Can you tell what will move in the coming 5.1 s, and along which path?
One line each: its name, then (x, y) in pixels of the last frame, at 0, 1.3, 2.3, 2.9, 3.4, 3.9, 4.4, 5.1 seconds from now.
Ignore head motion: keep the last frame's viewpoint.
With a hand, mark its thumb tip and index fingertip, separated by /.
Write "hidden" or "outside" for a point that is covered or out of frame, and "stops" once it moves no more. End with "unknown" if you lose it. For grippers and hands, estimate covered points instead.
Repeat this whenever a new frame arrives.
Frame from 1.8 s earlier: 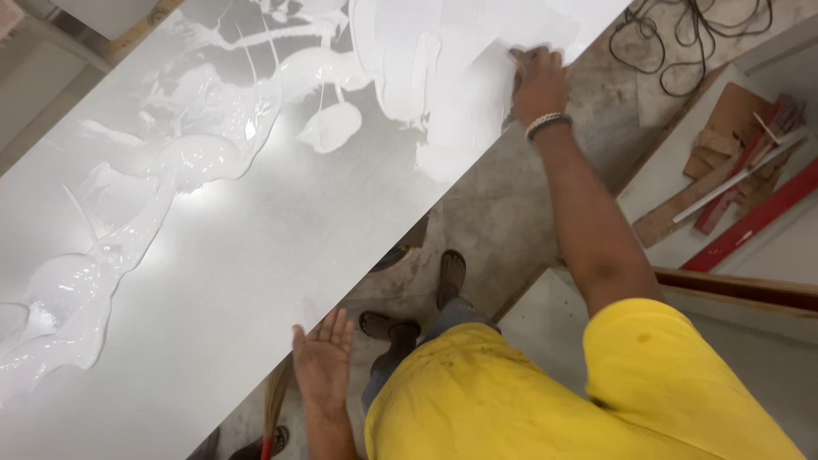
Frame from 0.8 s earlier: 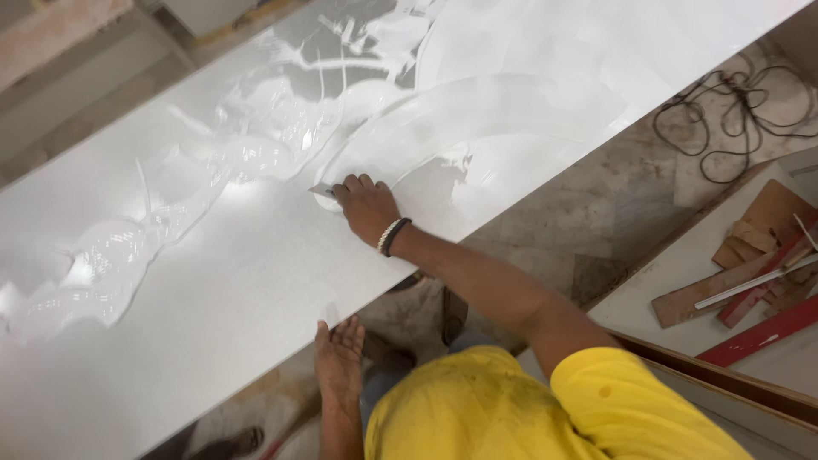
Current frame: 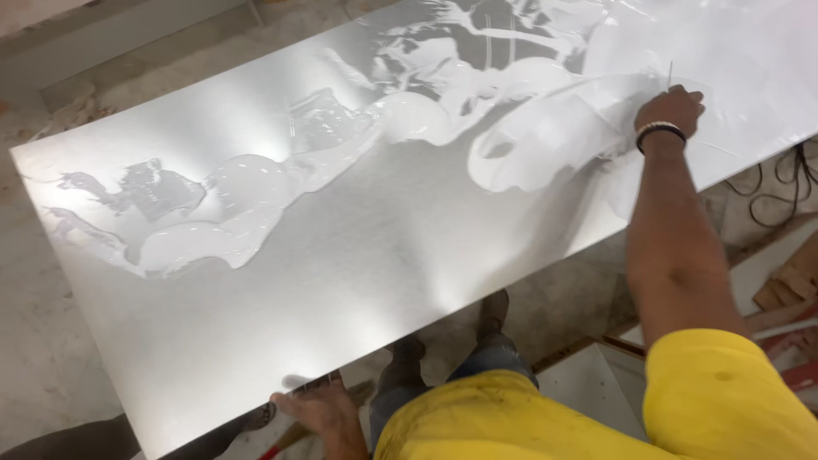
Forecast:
white plastic glue spreader: (671, 82) (677, 94) (413, 322) (633, 120) (364, 270) (493, 246) (569, 140) (547, 242)
left hand: (273, 402)/(296, 368) (295, 372)/(309, 346) (289, 371)/(324, 348) (307, 362)/(327, 347) (311, 370)/(345, 349) (319, 365)/(342, 345) (381, 345)/(401, 324) (388, 331)/(392, 313)
right hand: (651, 85)/(667, 73) (668, 109)/(675, 103) (437, 323)/(417, 299) (631, 133)/(637, 121) (387, 279)/(375, 254) (519, 266)/(501, 239) (569, 153)/(578, 132) (570, 257)/(551, 231)

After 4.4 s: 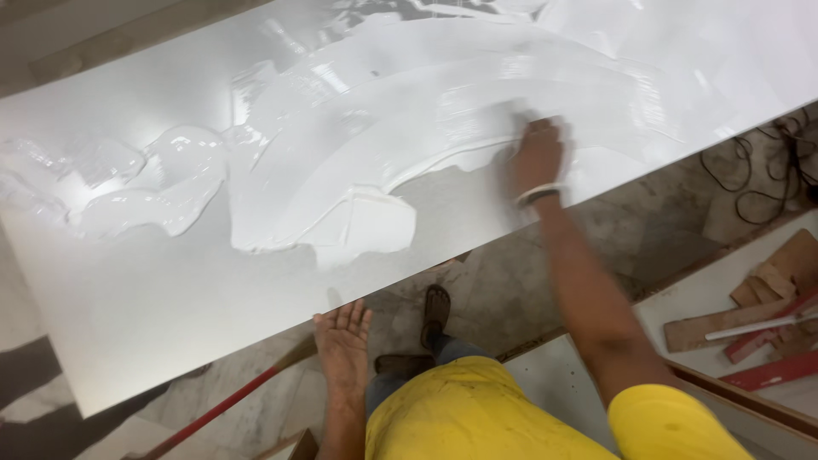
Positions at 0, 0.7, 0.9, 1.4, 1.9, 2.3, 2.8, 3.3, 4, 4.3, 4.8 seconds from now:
white plastic glue spreader: (524, 121) (489, 222) (604, 116) (558, 144) (606, 136) (517, 154) (379, 219) (486, 182) (341, 82) (131, 277) (230, 297)
left hand: (313, 314)/(340, 297) (320, 302)/(331, 286) (322, 301)/(335, 286) (329, 302)/(346, 284) (326, 298)/(346, 283) (285, 315)/(312, 307) (273, 328)/(302, 316) (215, 356)/(241, 339) (11, 405)/(10, 397) (71, 346)/(93, 332) (125, 339)/(112, 322)
right hand: (524, 135)/(533, 114) (511, 239)/(494, 212) (591, 142)/(598, 121) (562, 180)/(560, 151) (605, 163)/(609, 146) (521, 177)/(523, 156) (386, 250)/(386, 220) (492, 211)/(496, 195) (389, 139)/(406, 128) (154, 291)/(140, 273) (260, 312)/(249, 289)

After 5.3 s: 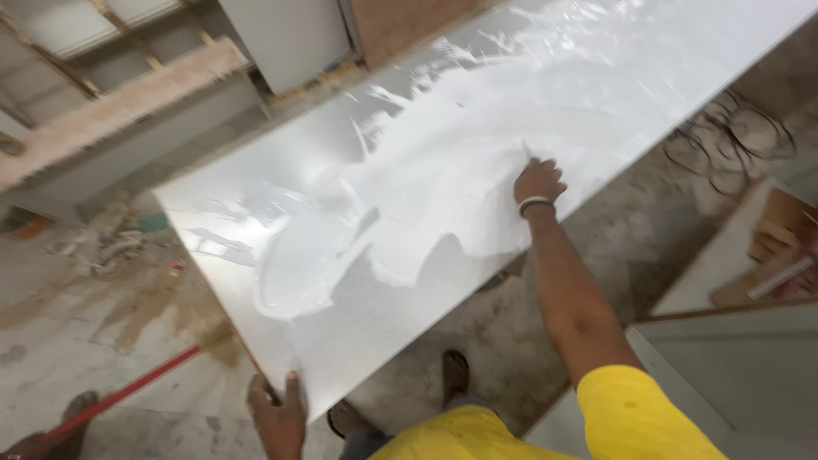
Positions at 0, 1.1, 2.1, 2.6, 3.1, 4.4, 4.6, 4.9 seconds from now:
white plastic glue spreader: (529, 153) (471, 227) (395, 308) (461, 245) (469, 263) (538, 222) (591, 176) (596, 184)
left hand: (292, 374)/(260, 376) (285, 356)/(249, 337) (279, 391)/(266, 369) (293, 423)/(292, 417) (410, 372)/(416, 354) (409, 348)/(422, 344) (408, 349)/(422, 348) (416, 354)/(428, 352)
right hand: (527, 169)/(533, 166) (475, 240)/(475, 229) (402, 332)/(398, 303) (471, 264)/(464, 242) (481, 282)/(473, 262) (555, 246)/(562, 234) (602, 197)/(597, 179) (607, 209)/(602, 187)

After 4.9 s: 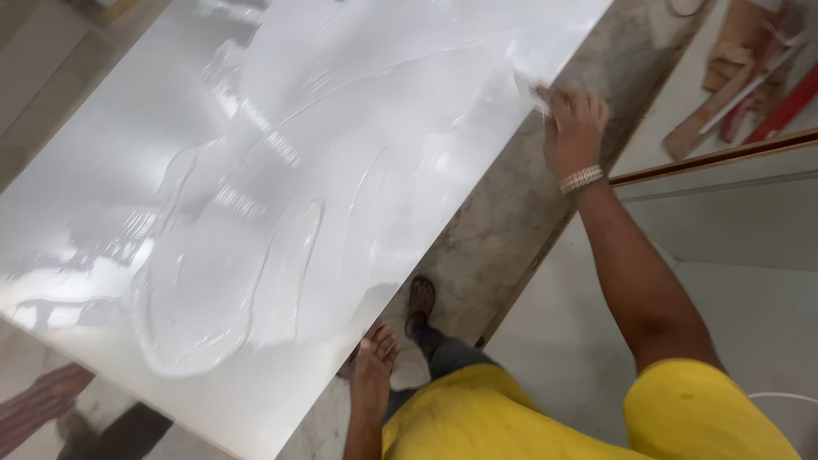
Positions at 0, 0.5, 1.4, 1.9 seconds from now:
white plastic glue spreader: (532, 89) (511, 121) (312, 331) (316, 420)
left hand: (363, 342)/(379, 326) (358, 322)/(365, 315) (292, 443)/(316, 418) outside/(253, 448)
right hand: (549, 120)/(539, 94) (537, 141)/(523, 118) (337, 347)/(320, 322) (345, 432)/(324, 412)

